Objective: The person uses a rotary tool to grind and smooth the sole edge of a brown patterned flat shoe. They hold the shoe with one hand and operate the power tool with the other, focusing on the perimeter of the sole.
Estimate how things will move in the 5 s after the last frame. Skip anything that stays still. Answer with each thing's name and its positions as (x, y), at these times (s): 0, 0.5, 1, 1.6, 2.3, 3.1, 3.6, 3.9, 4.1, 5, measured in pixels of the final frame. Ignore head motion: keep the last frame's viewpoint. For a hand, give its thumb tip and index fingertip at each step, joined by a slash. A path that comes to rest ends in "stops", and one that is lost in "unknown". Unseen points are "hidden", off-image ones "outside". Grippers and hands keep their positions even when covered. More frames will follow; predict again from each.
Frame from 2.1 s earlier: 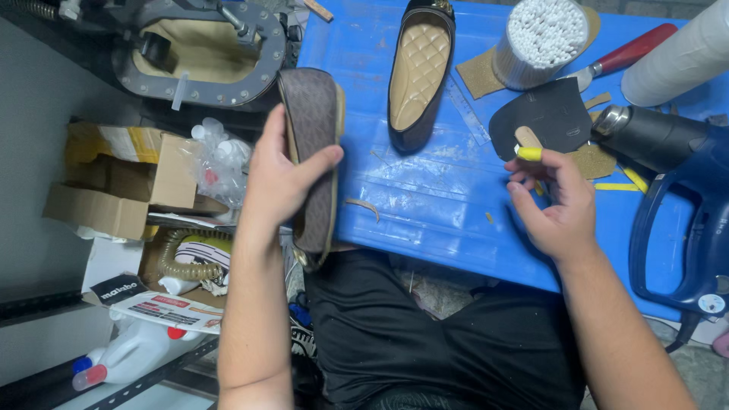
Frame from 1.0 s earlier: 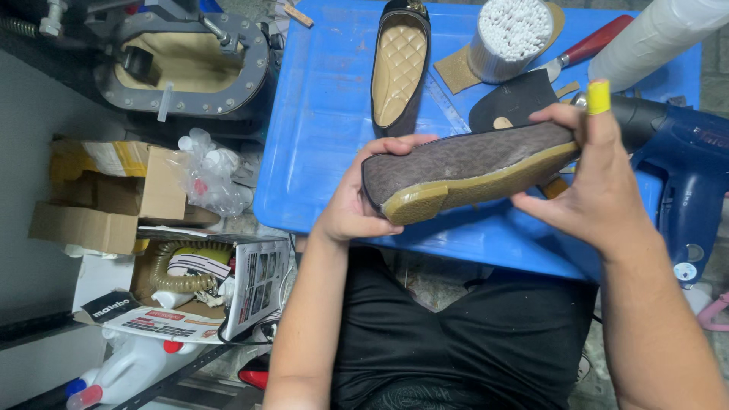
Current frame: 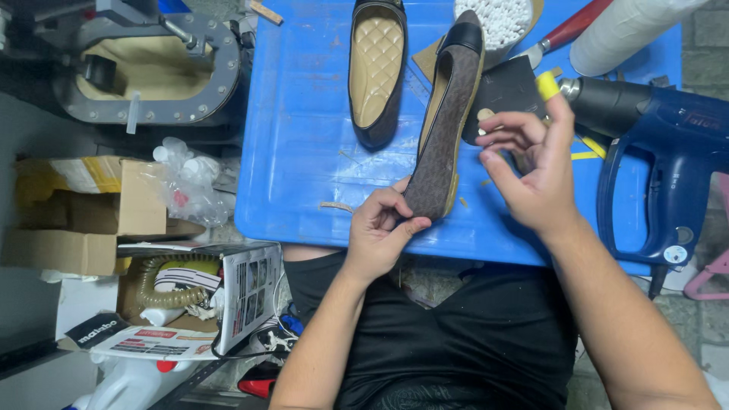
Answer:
brown patterned flat shoe: (448, 120) (438, 126) (433, 130) (511, 114) (675, 136) stops
brown patterned flat shoe: (377, 68) (377, 68) (379, 64) (386, 57) stops
dark blue heat gun: (672, 142) (672, 142) (672, 142) outside (657, 273) outside hidden hidden hidden hidden
teal and black rotary tool: hidden hidden hidden hidden hidden hidden (269, 197) (269, 197) (269, 197) (105, 315)
left hand: (427, 221)/(406, 210) (419, 223)/(405, 206) (369, 132)/(352, 110) (484, 192)/(473, 165) (509, 197)/(509, 181) (312, 153)/(305, 144) (306, 227)/(303, 234) (265, 228)/(268, 234) (239, 211)/(241, 209) (161, 339)/(140, 329)
right hand: (487, 158)/(546, 91) (433, 223)/(484, 146) (451, 225)/(490, 157) (658, 213)/outside (605, 289)/(664, 301) (665, 361)/outside unknown

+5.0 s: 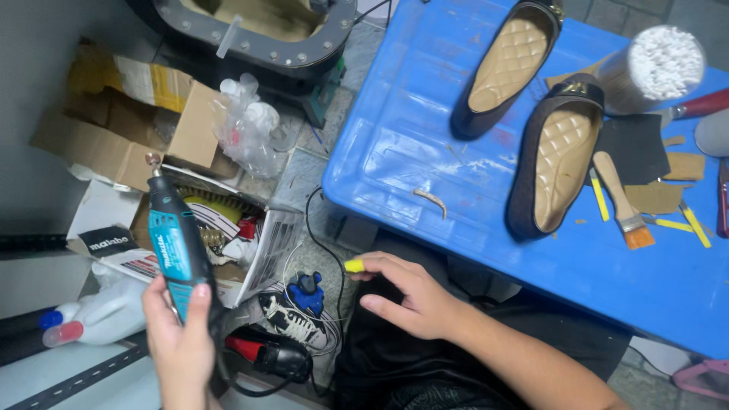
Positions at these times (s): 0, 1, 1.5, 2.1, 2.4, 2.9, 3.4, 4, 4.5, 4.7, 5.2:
brown patterned flat shoe: (556, 157) (556, 157) (554, 151) (526, 176) (528, 172) stops
teal and black rotary tool: (180, 251) (699, 288) outside (673, 292) (622, 277) (614, 271) stops
left hand: (207, 284)/(184, 269) (593, 343)/(599, 294) (605, 264)/(591, 232) (515, 219)/(502, 217) (524, 215)/(514, 215) stops
right hand: (367, 300)/(353, 263) outside/(695, 228) outside/(704, 272) (628, 311)/(648, 244) (585, 291)/(595, 235) (577, 285)/(588, 230) (574, 282)/(587, 228) stops

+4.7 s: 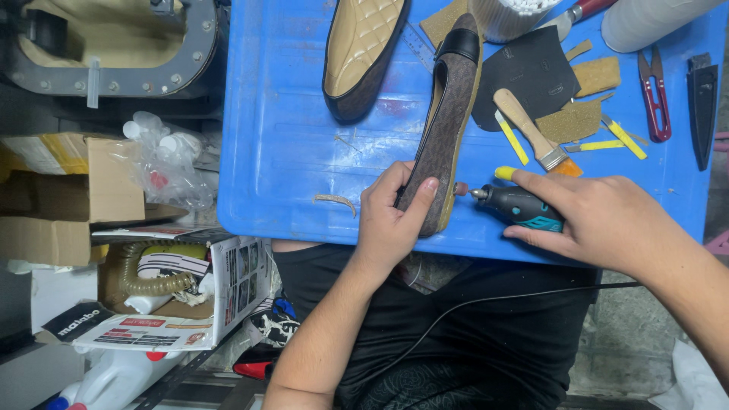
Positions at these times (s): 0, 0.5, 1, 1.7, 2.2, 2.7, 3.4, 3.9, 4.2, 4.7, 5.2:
teal and black rotary tool: (542, 213) (542, 216) (542, 211) (540, 217) (542, 214) (539, 218) (538, 227) (518, 226) (518, 225) (514, 226) (511, 229)
left hand: (433, 181)/(426, 183) (432, 181)/(426, 183) (432, 181)/(426, 184) (432, 180)/(426, 181) (432, 180)/(426, 182) (430, 180)/(424, 182) (416, 171)/(407, 167) stops
right hand: (508, 236)/(512, 176) (508, 238)/(512, 178) (504, 235)/(512, 174) (504, 240)/(507, 179) (505, 237)/(509, 176) (502, 239)/(502, 176) (502, 247)/(517, 178) (483, 242)/(497, 179) (482, 241)/(498, 179) (480, 242)/(491, 175) (478, 245)/(489, 179)

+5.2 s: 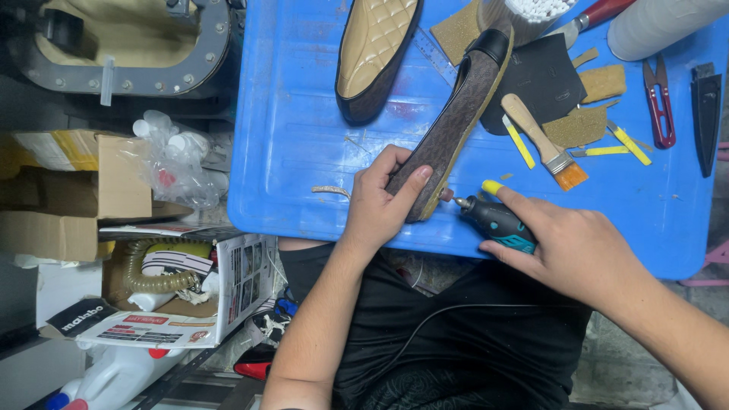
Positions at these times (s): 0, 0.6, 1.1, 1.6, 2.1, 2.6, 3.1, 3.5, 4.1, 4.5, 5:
teal and black rotary tool: (516, 232) (538, 220) (536, 220) (531, 226) (531, 226) (535, 224) (532, 225) (532, 227) (532, 226) (533, 222) (529, 232)
left hand: (427, 170)/(420, 169) (432, 167)/(425, 169) (437, 170)/(433, 154) stops
right hand: (483, 247)/(495, 183) (501, 232)/(526, 173) (502, 235)/(514, 170) (499, 239)/(508, 175) (499, 245)/(505, 179) (501, 241)/(508, 175) (499, 242)/(509, 175) (499, 243)/(506, 178) (499, 245)/(507, 179) (502, 242)/(509, 175) (497, 246)/(503, 180)

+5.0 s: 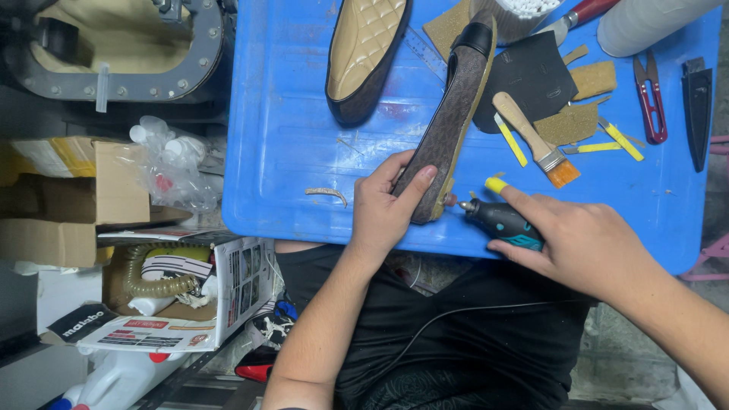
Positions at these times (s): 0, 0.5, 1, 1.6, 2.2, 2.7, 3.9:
brown patterned flat shoe: (452, 118) (452, 118) (449, 118) (473, 136) (474, 128) (433, 121) (391, 132)
teal and black rotary tool: (524, 232) (524, 232) (539, 220) (554, 207) (620, 209) (610, 207) (591, 181)
left hand: (432, 172)/(429, 155) (431, 172)/(427, 154) (435, 171)/(419, 139) (502, 409)/(510, 346) (481, 227)/(460, 183) (402, 199)/(394, 137) (376, 214)/(394, 171)
right hand: (493, 247)/(498, 181) (493, 249)/(499, 184) (506, 236)/(527, 175) (522, 228)/(544, 165) (580, 211)/(621, 159) (569, 211)/(614, 152) (609, 158)/(582, 153)

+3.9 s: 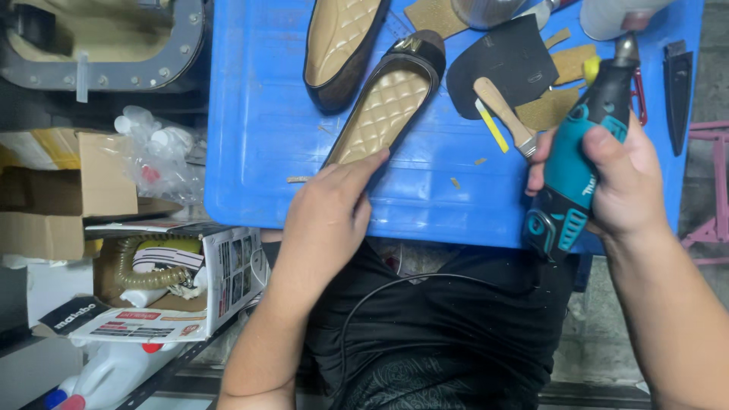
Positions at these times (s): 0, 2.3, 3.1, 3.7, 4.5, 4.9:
brown patterned flat shoe: (382, 114) (388, 121) (401, 108) (383, 97) stops
teal and black rotary tool: (581, 159) (554, 157) (557, 167) (550, 163) (547, 162) (539, 158)
left hand: (365, 196)/(383, 152) outside (368, 154)/(369, 152) (343, 176)/(361, 154) (354, 192)/(347, 188) (375, 202)/(352, 176)
right hand: (599, 135)/(574, 132) (569, 146)/(560, 91) (579, 148)/(567, 91) (568, 145)/(559, 107) (565, 147)/(556, 113) (544, 150)/(549, 101)

